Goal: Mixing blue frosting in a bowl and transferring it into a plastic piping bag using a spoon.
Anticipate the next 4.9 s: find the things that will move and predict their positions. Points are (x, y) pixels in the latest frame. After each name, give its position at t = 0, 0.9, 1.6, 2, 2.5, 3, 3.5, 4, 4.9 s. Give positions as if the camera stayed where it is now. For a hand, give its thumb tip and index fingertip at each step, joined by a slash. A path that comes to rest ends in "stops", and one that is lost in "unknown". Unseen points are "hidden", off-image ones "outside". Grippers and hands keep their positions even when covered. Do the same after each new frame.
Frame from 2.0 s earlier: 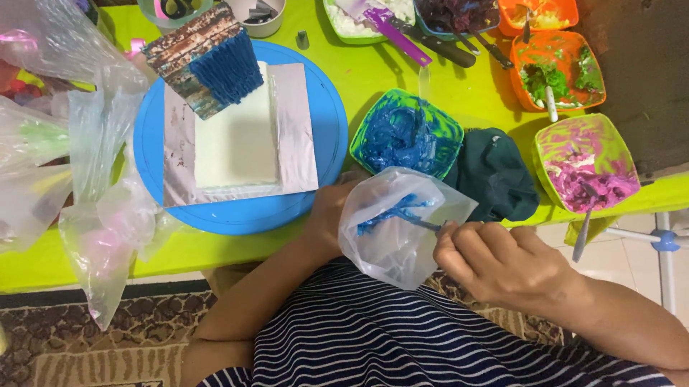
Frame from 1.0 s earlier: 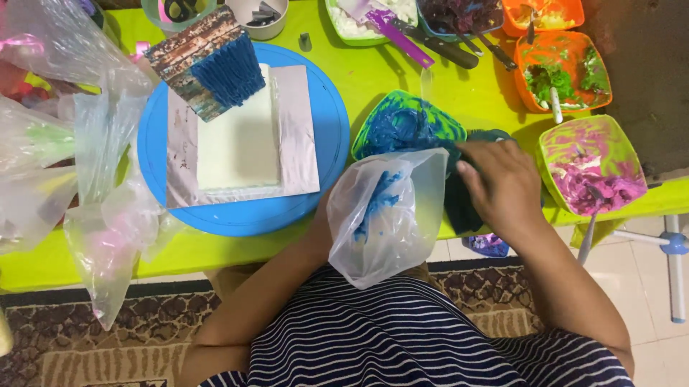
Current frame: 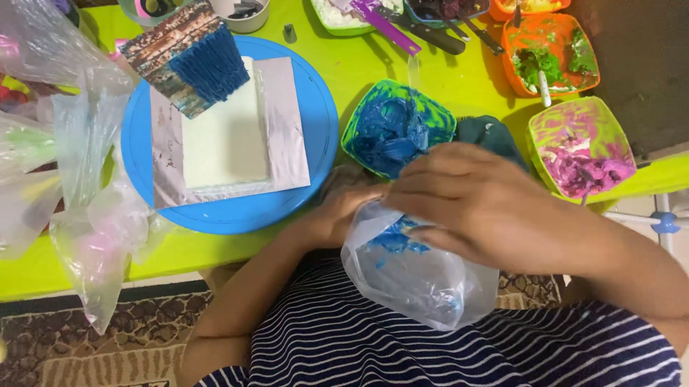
clear plastic piping bag: (415, 263) (370, 238) (344, 257) (322, 261) (320, 247) (322, 197) (320, 180) (323, 200) (387, 241)
metal spoon: hidden hidden (446, 157) (434, 155) (423, 138) (426, 149) (420, 159) (424, 142) (431, 210)
left hand: (387, 232)/(400, 194) (377, 188)/(372, 153) (350, 213)/(361, 201) (348, 216)/(356, 191) (355, 234)/(342, 204) (350, 209)/(349, 183) (349, 207)/(347, 189) (356, 215)/(351, 192) (421, 215)/(412, 159)
right hand: (422, 242)/(390, 200) (389, 215)/(416, 189) (453, 168)/(465, 146) (451, 165)/(445, 155) (438, 146)/(423, 130) (437, 157)/(436, 152) (417, 164)/(421, 160) (441, 148)/(435, 147) (490, 237)/(485, 213)

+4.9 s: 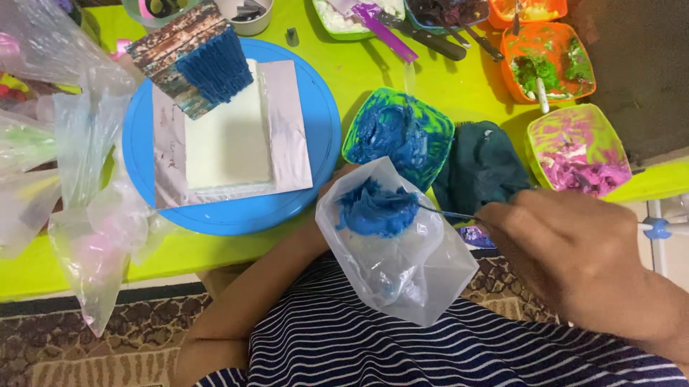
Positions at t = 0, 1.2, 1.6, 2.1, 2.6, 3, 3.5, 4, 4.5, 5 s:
clear plastic piping bag: (390, 242) (387, 236) (373, 226) (314, 209) (326, 185) (321, 185) (333, 197) (390, 217) (391, 219) (389, 224)
metal spoon: (436, 211) (424, 199) (468, 163) (434, 161) (425, 166) (417, 164) (432, 144) (507, 171) (428, 199) (423, 199)
left hand: (424, 217)/(416, 160) (385, 223)/(393, 191) (380, 212)/(387, 181) (345, 217)/(352, 195) (346, 222)/(352, 199) (343, 221)/(348, 198) (382, 214)/(388, 183) (399, 214)/(404, 179) (394, 230)/(398, 173) (395, 238)/(389, 173)
right hand: (493, 239)/(489, 214) (476, 214)/(462, 210) (506, 183)/(518, 180) (449, 168)/(448, 163) (436, 172)/(437, 165) (422, 173)/(424, 165) (446, 153)/(444, 153) (558, 179)/(558, 153) (482, 221)/(461, 196) (483, 234)/(462, 213)

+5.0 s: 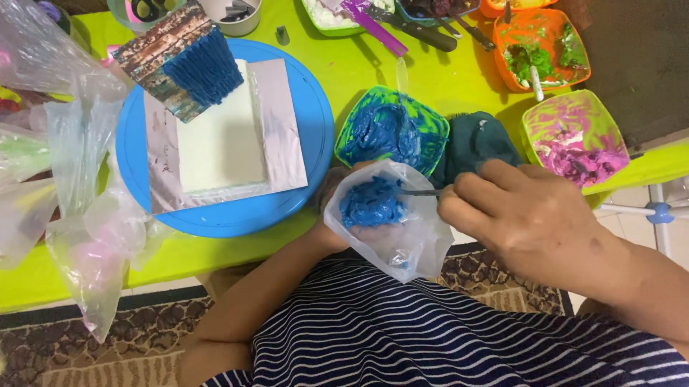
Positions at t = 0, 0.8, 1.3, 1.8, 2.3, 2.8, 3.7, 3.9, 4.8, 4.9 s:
clear plastic piping bag: (385, 219) (384, 215) (380, 211) (379, 206) (374, 203) (377, 200) (282, 183) (282, 189) stops
metal spoon: (417, 192) (425, 188) (428, 190) (417, 199) (432, 193) (424, 199) (414, 150) (408, 148) (414, 119) (414, 119)
left hand: (392, 233)/(384, 168) (395, 226)/(395, 175) (396, 228)/(392, 174) (392, 225)/(377, 171) (381, 202)/(368, 158) (393, 213)/(384, 166) (357, 213)/(331, 163) (342, 202)/(318, 157) (300, 223)/(284, 192) (303, 222)/(287, 189)
right hand: (477, 225)/(456, 206) (486, 208)/(466, 191) (482, 220)/(468, 193) (467, 235)/(448, 213) (489, 217)/(473, 193) (452, 207)/(457, 197) (434, 151)/(428, 141) (425, 158)/(422, 149) (428, 132)/(427, 126) (436, 133)/(431, 123)

